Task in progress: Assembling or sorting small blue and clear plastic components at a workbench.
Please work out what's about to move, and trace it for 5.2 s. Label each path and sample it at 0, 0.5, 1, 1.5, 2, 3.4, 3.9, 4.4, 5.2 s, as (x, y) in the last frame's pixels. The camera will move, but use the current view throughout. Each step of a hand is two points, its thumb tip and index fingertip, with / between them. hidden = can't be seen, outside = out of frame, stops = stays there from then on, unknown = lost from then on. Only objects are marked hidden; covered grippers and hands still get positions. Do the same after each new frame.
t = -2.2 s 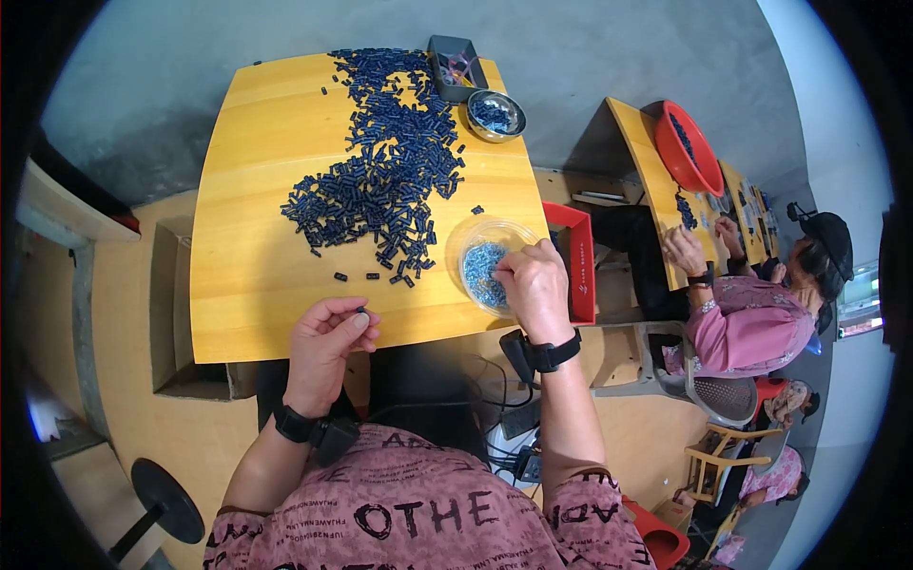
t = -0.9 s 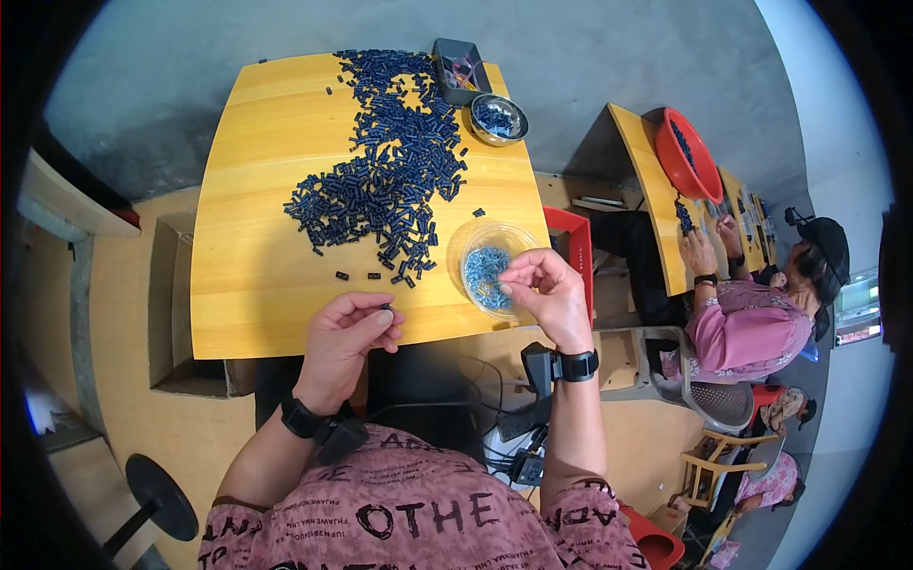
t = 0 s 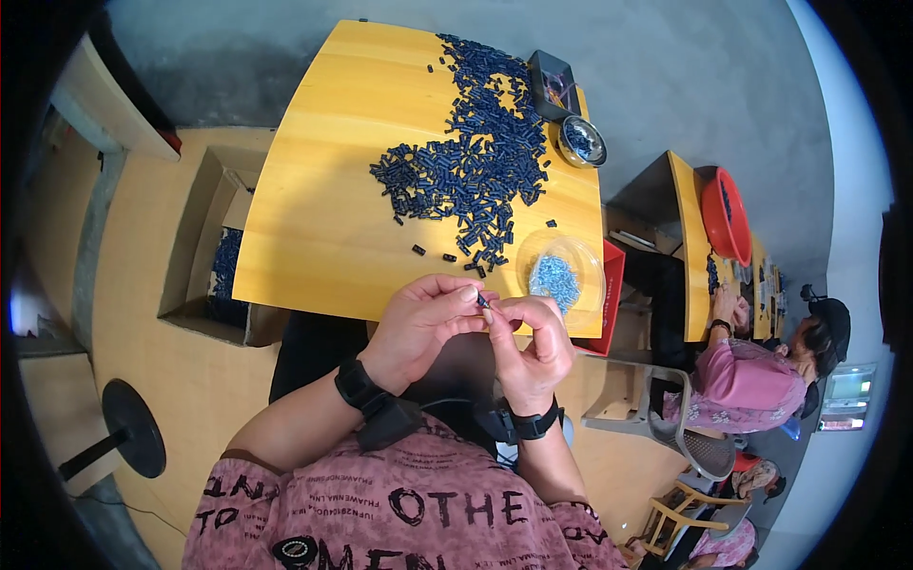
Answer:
dark blue plastic shell: (482, 301) (464, 303) (454, 307) (444, 309) (424, 300) (418, 266) (453, 298) (459, 309) (447, 304)
small light blue insert: (486, 309) (464, 313) (455, 314) hidden hidden hidden hidden hidden hidden
dark blue plastic shell: hidden hidden hidden hidden hidden (444, 270) (461, 310) (464, 318) (451, 315)
left hand: (468, 290)/(476, 287) (453, 291)/(458, 288) (443, 294)/(450, 295) (432, 295)/(440, 297) (414, 289)/(420, 290) (404, 266)/(414, 254) (438, 295)/(449, 283) (444, 306)/(454, 295) (434, 301)/(440, 292)
right hand: (493, 314)/(507, 313) (476, 318)/(483, 319) (463, 315)/(475, 314) (456, 319)/(455, 308) (436, 305)/(437, 298) (450, 275)/(452, 264) (466, 315)/(484, 306) (468, 322)/(488, 315) (452, 326)/(469, 308)

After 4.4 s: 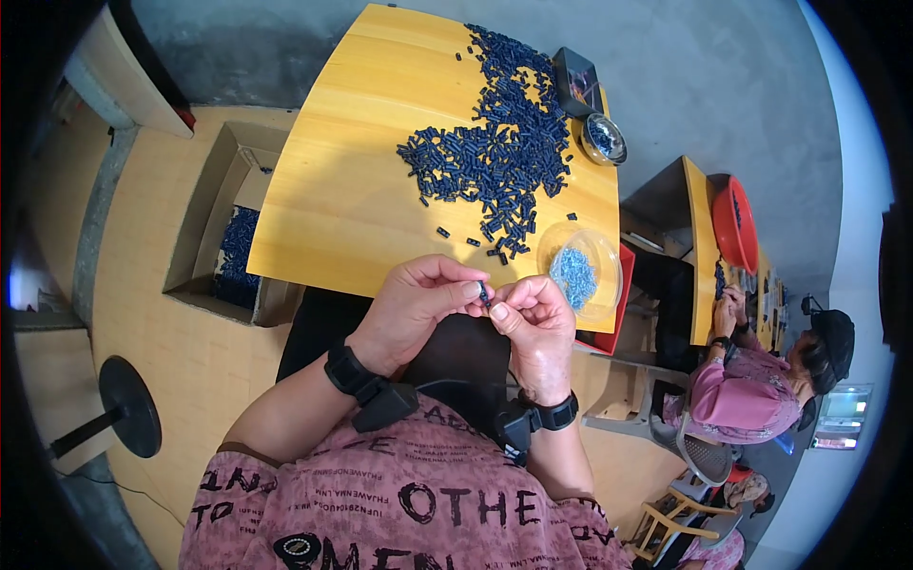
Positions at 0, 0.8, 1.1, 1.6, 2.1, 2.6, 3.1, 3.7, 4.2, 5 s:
dark blue plastic shell: (484, 292) (472, 287) (474, 299) (463, 282) hidden hidden hidden hidden hidden hidden
dark blue plastic shell: (488, 302) (475, 298) (475, 307) (462, 291) hidden hidden hidden hidden hidden hidden
left hand: (469, 288)/(479, 278) (459, 283)/(466, 274) (465, 298)/(468, 286) (453, 281)/(466, 267) (427, 267)/(428, 253) (425, 265)/(430, 254) (428, 275)/(434, 264) (354, 250)/(353, 243) (284, 227)/(284, 209) (426, 239)/(430, 236)
right hand: (492, 307)/(512, 300) (474, 310)/(493, 292) (472, 318)/(485, 290) (464, 298)/(477, 281) (437, 269)/(442, 263) (438, 264)/(444, 261) (438, 271)/(443, 273) (463, 246)/(468, 248) (470, 223)/(468, 216) (589, 282)/(590, 275)

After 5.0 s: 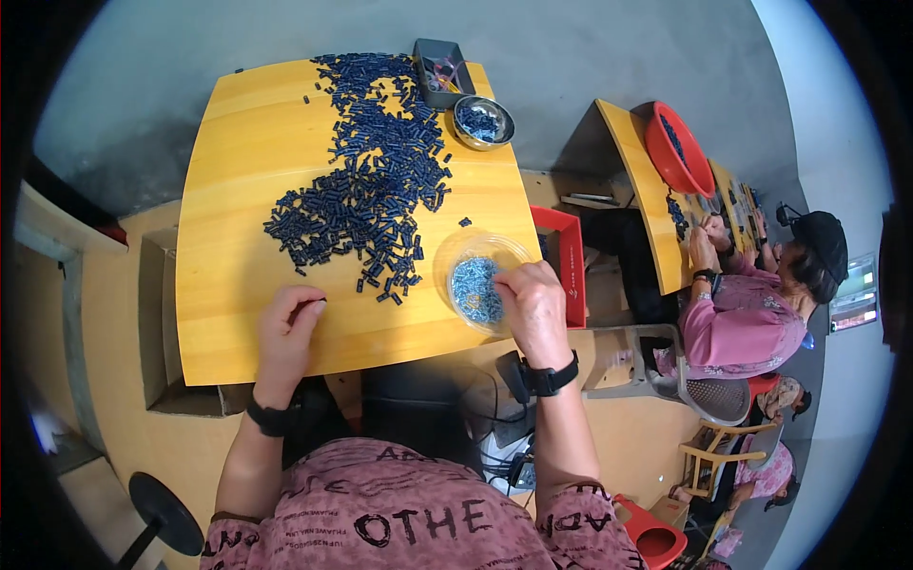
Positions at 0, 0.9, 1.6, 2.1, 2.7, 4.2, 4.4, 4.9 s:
dark blue plastic shell: (324, 299) (345, 327) (361, 331) (356, 330) hidden (366, 357) stops
small light blue insert: hidden hidden hidden hidden (467, 303) (373, 359) stops
left hand: (317, 306)/(319, 301) (336, 330)/(340, 323) (352, 338)/(356, 324) (348, 336)/(353, 325) (371, 346)/(371, 335) (358, 361)/(361, 349) stops
right hand: (506, 286)/(503, 278) (482, 295)/(481, 298) (485, 289)/(484, 287) (495, 287)/(495, 283) (475, 308)/(475, 296) (383, 356)/(385, 350) (379, 358)/(383, 347) (381, 360)/(377, 350)

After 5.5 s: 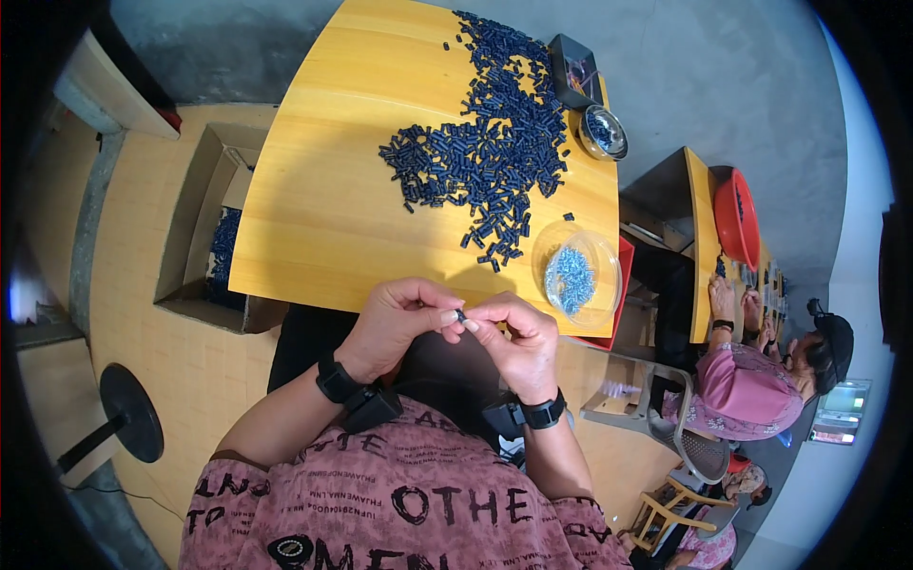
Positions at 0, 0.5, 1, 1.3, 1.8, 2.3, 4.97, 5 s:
dark blue plastic shell: (461, 315) (442, 284) (437, 276) (435, 275) (448, 279) (456, 298) (466, 311) (465, 309)
dark blue plastic shell: hidden hidden hidden hidden (464, 292) (465, 309) (472, 317) (471, 315)
left hand: (450, 315)/(454, 306) (434, 285)/(438, 274) (424, 277)/(427, 265) (422, 274)/(426, 262) (435, 278)/(440, 265) (444, 294)/(449, 285) (453, 310)/(456, 302) (452, 310)/(455, 302)
right hand: (470, 322)/(471, 316) (466, 283)/(465, 279) (483, 229)/(485, 226) (489, 228)/(493, 225) (470, 299)/(473, 289) (470, 316)/(473, 305) (468, 326)/(471, 312) (468, 326)/(470, 312)

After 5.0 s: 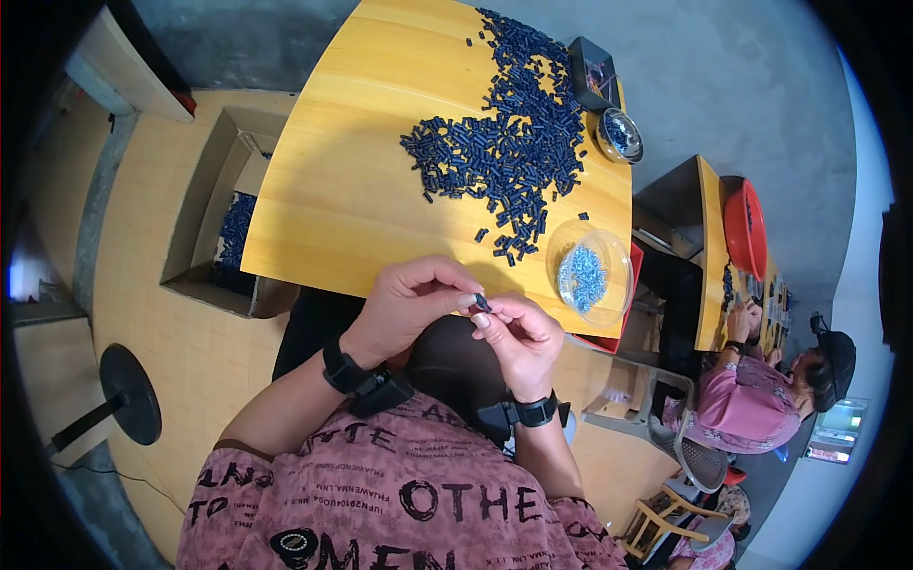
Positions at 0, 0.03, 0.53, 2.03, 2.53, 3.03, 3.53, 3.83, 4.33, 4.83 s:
dark blue plastic shell: hidden hidden hidden hidden hidden hidden hidden hidden (455, 242) (476, 275)
left hand: (468, 300)/(471, 292) (467, 300)/(470, 292) (471, 294)/(480, 282) (434, 275)/(446, 264) (337, 238)/(335, 230) (343, 205)/(349, 189) (477, 190)/(480, 182) (473, 192)/(480, 183) (447, 238)/(448, 232) (467, 268)/(470, 260)
right hand: (481, 318)/(485, 304) (481, 318)/(484, 304) (484, 312)/(483, 303) (449, 270)/(455, 271) (476, 284)/(479, 285) (592, 285)/(595, 275) (587, 288)/(588, 283) (568, 285)/(571, 279) (573, 281)/(576, 282) (590, 284)/(593, 281)

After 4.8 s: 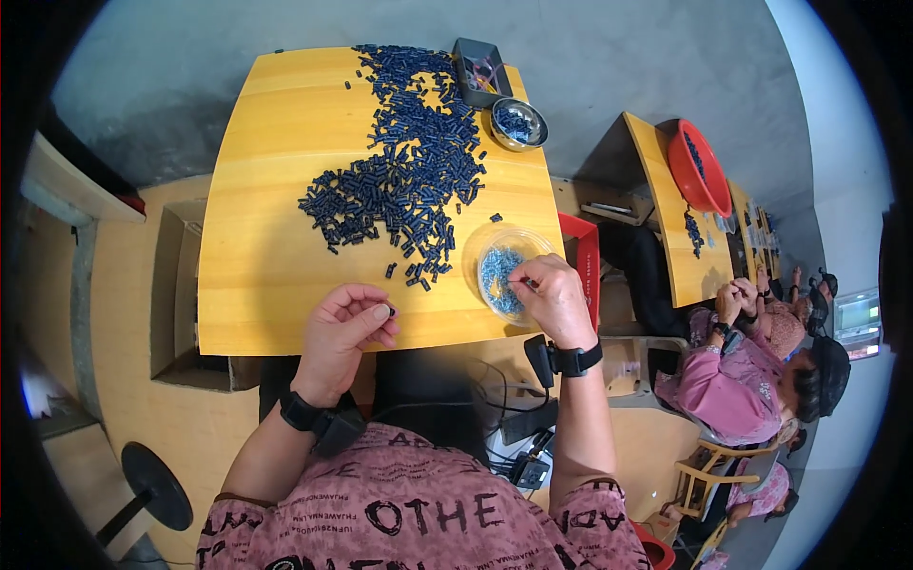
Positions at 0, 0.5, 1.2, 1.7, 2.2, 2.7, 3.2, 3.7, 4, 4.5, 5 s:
dark blue plastic shell: (391, 311) (394, 320) (401, 322) (398, 322) (401, 329) (401, 330) (401, 329) (396, 329) (396, 331) (378, 320) (352, 298)
small light blue insert: hidden hidden (498, 295) (428, 337) (412, 338) (407, 336) hidden hidden hidden hidden hidden
left hand: (380, 307)/(382, 298) (382, 313)/(385, 311) (385, 310)/(394, 312) (378, 311)/(390, 312) (384, 323)/(394, 317) (385, 323)/(394, 319) (387, 322)/(395, 320) (381, 320)/(389, 318) (385, 323)/(390, 322) (368, 313)/(375, 306) (348, 301)/(353, 287)
right hand: (521, 284)/(522, 280) (501, 285)/(509, 283) (505, 302)/(507, 294) (432, 341)/(434, 326) (413, 344)/(419, 333) (409, 342)/(417, 332) (405, 340)/(414, 333) (408, 338)/(403, 326) (406, 338)/(403, 329) (392, 321)/(394, 315) (411, 238)/(413, 232)

